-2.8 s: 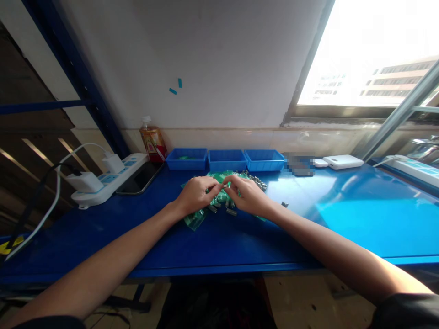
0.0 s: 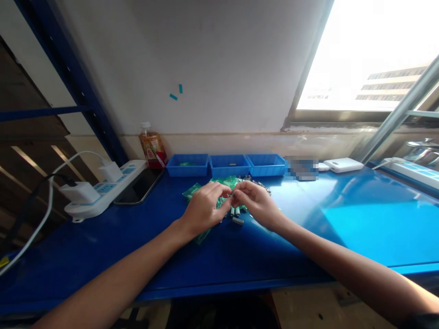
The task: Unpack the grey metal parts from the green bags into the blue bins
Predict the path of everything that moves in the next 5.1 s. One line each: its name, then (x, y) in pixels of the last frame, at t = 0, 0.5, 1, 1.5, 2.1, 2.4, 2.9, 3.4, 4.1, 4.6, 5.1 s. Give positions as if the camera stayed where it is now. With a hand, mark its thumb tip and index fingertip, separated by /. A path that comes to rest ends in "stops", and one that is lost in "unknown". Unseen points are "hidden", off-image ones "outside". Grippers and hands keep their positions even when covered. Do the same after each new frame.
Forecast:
grey metal cylinder: (232, 193) (231, 199) (233, 195) (232, 196) (232, 193) (231, 194) (233, 193) (235, 192) (238, 195) (240, 198) (238, 199)
left hand: (232, 198)/(231, 195) (229, 203)/(229, 203) (231, 201)/(236, 194) (231, 195)/(229, 196) (232, 196)/(233, 195) (230, 191)/(231, 202) (232, 194)/(233, 192) (233, 195)/(235, 199) (234, 212)/(236, 212) (232, 201)/(238, 197) (233, 198)/(234, 201)
right hand: (234, 192)/(235, 195) (238, 199)/(232, 201) (237, 196)/(240, 204) (233, 200)/(233, 202) (236, 196)/(235, 197) (234, 196)/(232, 196) (235, 190)/(238, 197) (240, 189)/(238, 189) (248, 189)/(244, 185) (244, 199)/(240, 199) (241, 203)/(238, 198)

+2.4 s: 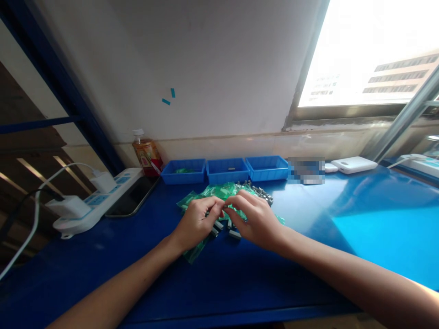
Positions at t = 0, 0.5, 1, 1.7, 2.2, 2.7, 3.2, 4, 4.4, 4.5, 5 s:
grey metal cylinder: (225, 207) (228, 204) (230, 201) (234, 205) (236, 208) (233, 210) (230, 209) (236, 162) hidden hidden hidden
left hand: (224, 203)/(226, 215) (226, 206)/(228, 203) (228, 207)/(231, 211) (230, 225)/(232, 225) (227, 214)/(234, 209) (228, 210)/(228, 215) (229, 212)/(231, 211) (226, 207)/(227, 202) (227, 211)/(228, 210) (227, 211)/(228, 211) (228, 215)/(229, 213)
right hand: (228, 209)/(227, 209) (229, 202)/(234, 209) (235, 201)/(232, 201) (244, 199)/(240, 194) (239, 212)/(235, 212) (236, 216)/(233, 211) (236, 213)/(233, 210) (237, 165)/(237, 164) stops

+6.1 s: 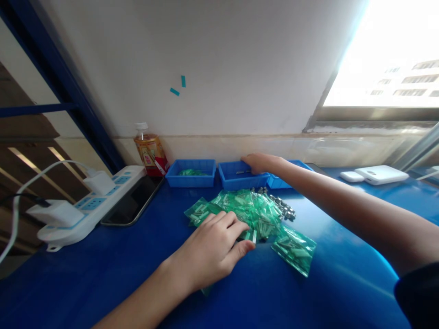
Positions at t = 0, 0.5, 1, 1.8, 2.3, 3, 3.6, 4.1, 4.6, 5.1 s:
small green plastic bag: (295, 249) (295, 249) (295, 249) (295, 249) (301, 273) (265, 229) (240, 216) (247, 217) (206, 194) hidden
left hand: (253, 243)/(251, 234) (254, 243)/(251, 233) (250, 246)/(251, 234) (252, 243)/(254, 234) (250, 238)/(252, 233) (260, 226)/(250, 228) (237, 209)/(241, 220) (254, 237)/(252, 218) (221, 195)/(214, 193) (201, 170)/(199, 164)
right hand: (250, 173)/(242, 164) (241, 174)/(240, 164) (264, 166)/(263, 160) (289, 243)/(278, 225) (300, 267)/(278, 235) (271, 248)/(267, 245) (258, 228)/(245, 225) (261, 210)/(252, 227) (245, 234)/(234, 224) (241, 232)/(236, 225)

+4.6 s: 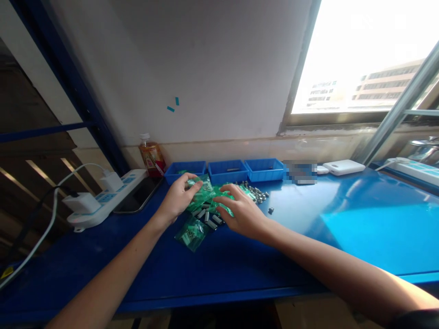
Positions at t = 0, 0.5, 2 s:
small green plastic bag: (194, 184) hidden (179, 170)
left hand: (204, 182)/(200, 183) (191, 167)/(190, 163) (207, 193)/(208, 194)
right hand: (220, 208)/(213, 202) (218, 208)/(216, 205) (221, 171)/(215, 163)

